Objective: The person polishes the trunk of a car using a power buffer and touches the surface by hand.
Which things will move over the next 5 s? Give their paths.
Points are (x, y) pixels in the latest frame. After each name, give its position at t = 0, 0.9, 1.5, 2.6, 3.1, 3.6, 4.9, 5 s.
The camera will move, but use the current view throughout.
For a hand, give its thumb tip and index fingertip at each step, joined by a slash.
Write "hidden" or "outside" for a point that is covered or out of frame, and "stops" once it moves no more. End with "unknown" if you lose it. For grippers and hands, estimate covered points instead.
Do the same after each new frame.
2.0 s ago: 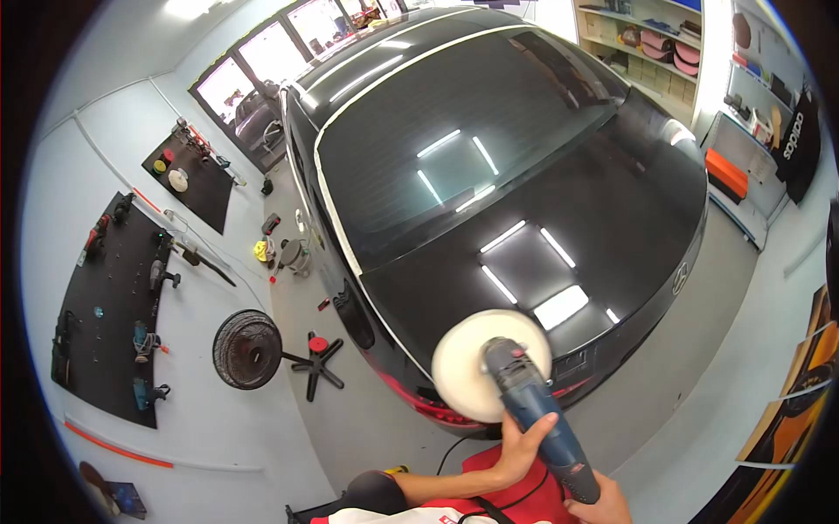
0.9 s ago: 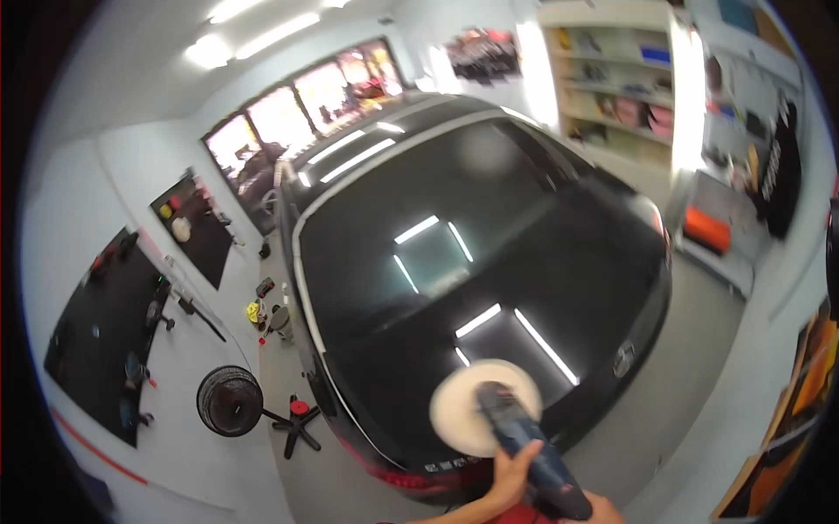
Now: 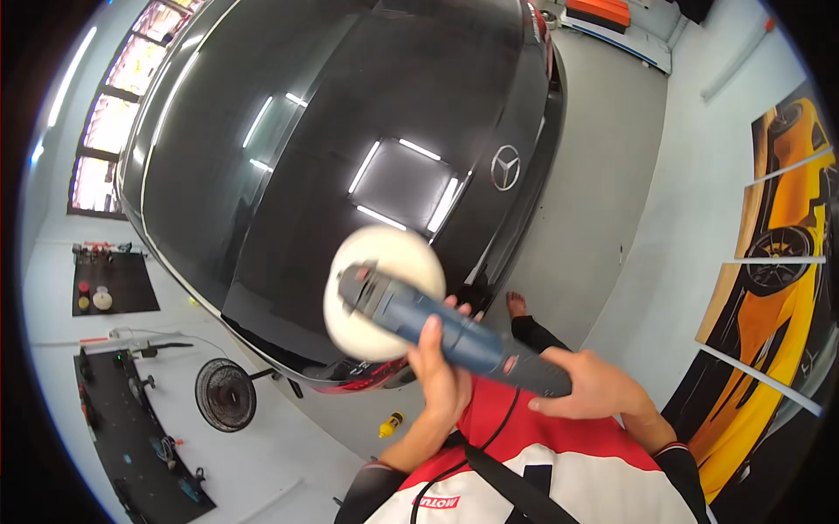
blue power buffer with white pad: (409, 312) (441, 205) (442, 199) (463, 166) (509, 103) (479, 141) (392, 131) (355, 193)
left hand: (427, 318)/(437, 300) (484, 206)/(477, 207) (484, 200)/(469, 199) (486, 167)/(477, 172) (530, 104)/(523, 118) (507, 138)/(490, 146) (415, 124)/(409, 133) (378, 188)/(381, 187)
right hand: (535, 408)/(538, 376) (532, 348)/(547, 340) (598, 275)/(580, 243) (594, 259)/(585, 238) (599, 227)/(590, 205) (605, 242)/(593, 223) (498, 223)/(494, 204) (482, 258)/(467, 228)

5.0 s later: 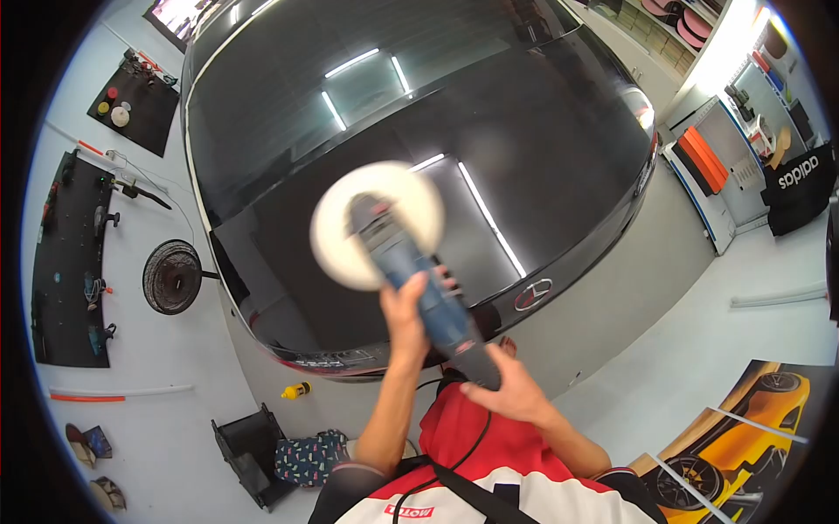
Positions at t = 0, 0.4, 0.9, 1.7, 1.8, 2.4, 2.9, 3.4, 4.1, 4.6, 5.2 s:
blue power buffer with white pad: (397, 259) (412, 234) (424, 219) (329, 279) (371, 261) (238, 289) (245, 285) (314, 265) (359, 207) (416, 168) (492, 150)
left hand: (420, 276)/(422, 261) (436, 245)/(436, 236) (444, 236)/(433, 221) (332, 310)/(335, 287) (385, 296)/(384, 266) (245, 294)/(258, 281) (252, 293)/(264, 277) (326, 289)/(338, 266) (374, 210)/(384, 206) (433, 177)/(437, 178) (497, 145)/(504, 157)
right hand: (465, 386)/(469, 352) (485, 361)/(492, 329) (449, 368)/(463, 346) (396, 410)/(404, 387) (405, 403)/(417, 385) (290, 380)/(293, 358) (295, 386)/(303, 364) (350, 391)/(361, 373) (436, 313)/(440, 302) (480, 285)/(480, 285) (514, 266)/(512, 269)

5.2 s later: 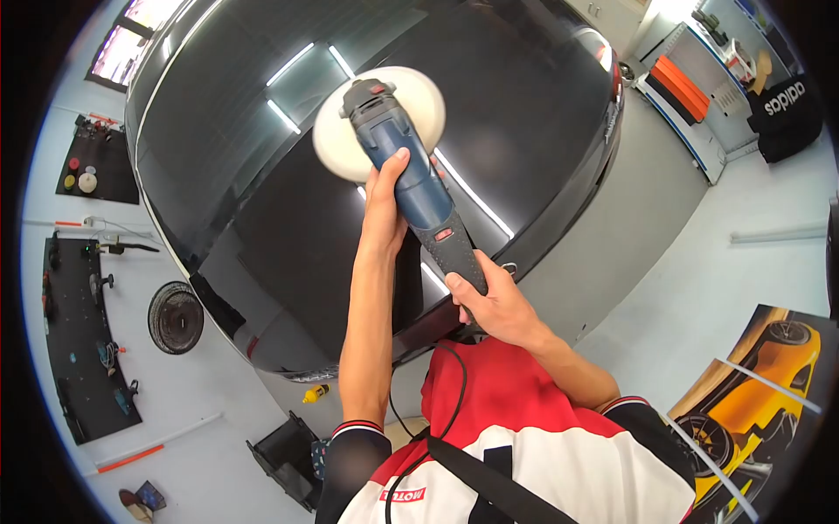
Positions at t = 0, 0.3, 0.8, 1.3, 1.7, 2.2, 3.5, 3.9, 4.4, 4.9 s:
blue power buffer with white pad: (399, 155) (355, 222) (391, 215) (353, 281) (273, 393) (379, 341) (326, 327) (235, 386) (287, 362) (263, 406)
left hand: (401, 149)/(422, 152) (346, 224)/(366, 211) (412, 225)/(416, 212) (370, 308)/(368, 277) (273, 396)/(287, 373) (395, 370)/(399, 330) (343, 350)/(350, 310) (238, 394)/(248, 375) (296, 391)/(314, 352) (273, 427)/(277, 403)
right hand: (445, 280)/(451, 278) (429, 334)/(437, 305) (477, 346)/(478, 312) (412, 403)/(423, 390) (344, 454)/(345, 427) (414, 445)/(424, 426) (367, 424)/(378, 411) (288, 446)/(292, 428) (317, 446)/(327, 437) (315, 469)/(319, 457)

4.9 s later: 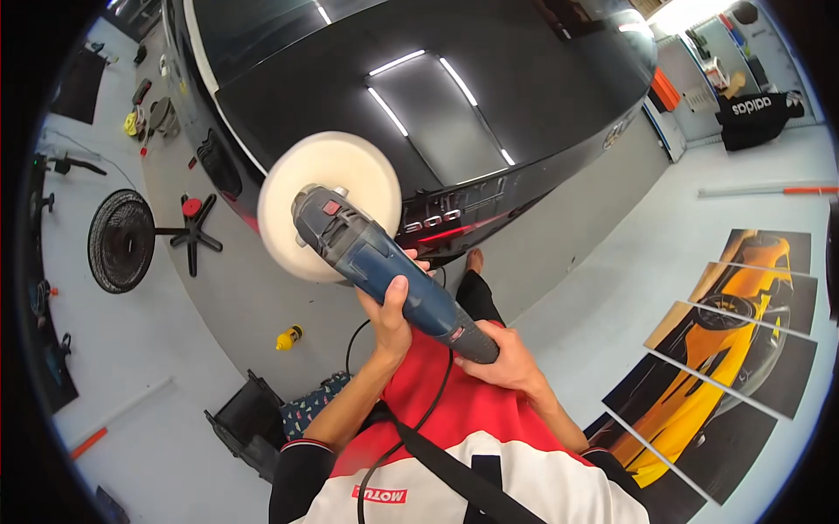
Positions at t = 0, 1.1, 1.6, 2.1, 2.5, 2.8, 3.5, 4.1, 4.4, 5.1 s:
blue power buffer with white pad: (362, 254) (482, 114) (454, 154) (560, 115) (416, 156) (517, 50) (366, 151) (414, 151) (326, 253) (341, 279)
left hand: (409, 276)/(394, 244) (517, 129)/(496, 120) (496, 173)/(477, 160) (592, 143)/(561, 130) (452, 174)/(436, 158) (551, 65)/(517, 61) (400, 160)/(397, 149) (452, 182)/(429, 160) (362, 276)/(347, 248) (371, 300)/(375, 274)
right hand: (460, 360)/(465, 334) (524, 270)/(530, 250) (531, 287)/(533, 261) (566, 262)/(571, 254) (526, 271)/(517, 238) (563, 181)/(558, 183) (488, 260)/(484, 227) (470, 302)/(478, 288) (423, 368)/(424, 339) (429, 384)/(433, 359)

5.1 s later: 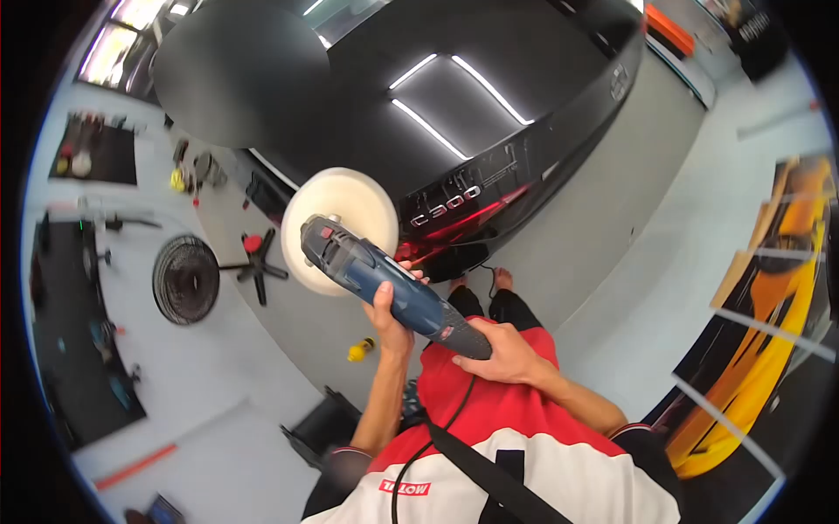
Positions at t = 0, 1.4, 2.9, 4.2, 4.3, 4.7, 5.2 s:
blue power buffer with white pad: (363, 267) (330, 270) (349, 256) (367, 232) (392, 222) (378, 233) (382, 234)
left hand: (390, 282)/(397, 260) (351, 323)/(356, 275) (377, 321)/(366, 279) (394, 308)/(379, 263) (406, 303)/(389, 256) (400, 307)/(384, 258) (416, 309)/(396, 259)
right hand: (458, 361)/(462, 336) (365, 367)/(374, 355) (347, 338)/(345, 322) (355, 330)/(352, 314) (359, 321)/(358, 306) (360, 331)/(357, 313) (371, 333)/(364, 316)

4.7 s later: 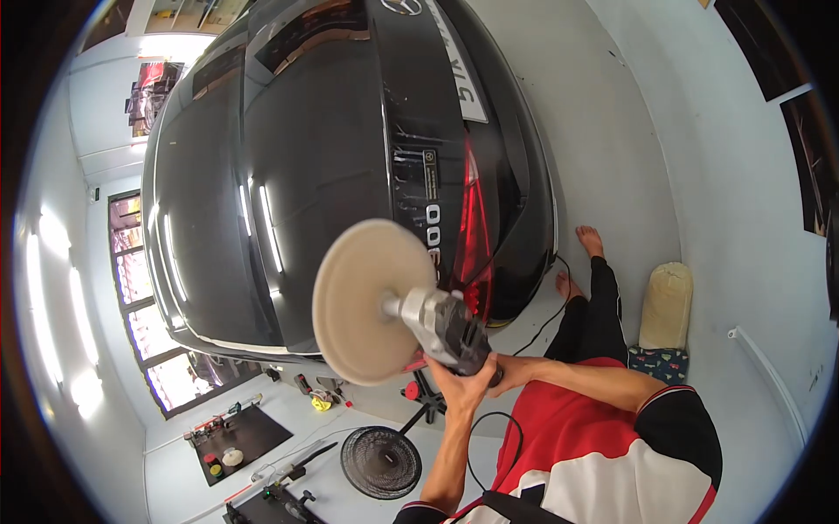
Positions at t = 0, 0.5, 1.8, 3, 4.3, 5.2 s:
blue power buffer with white pad: (417, 317) (418, 316) (413, 233) (427, 169) (415, 145) (427, 158)
left hand: (491, 353)/(436, 331) (498, 344)/(440, 324) (509, 256)/(442, 250) (517, 195)/(445, 195) (511, 163)/(439, 167) (522, 174)/(449, 178)
right hand: (491, 397)/(476, 385) (499, 392)/(482, 383) (513, 340)/(497, 330) (521, 303)/(504, 295) (528, 273)/(509, 264) (533, 288)/(507, 280)

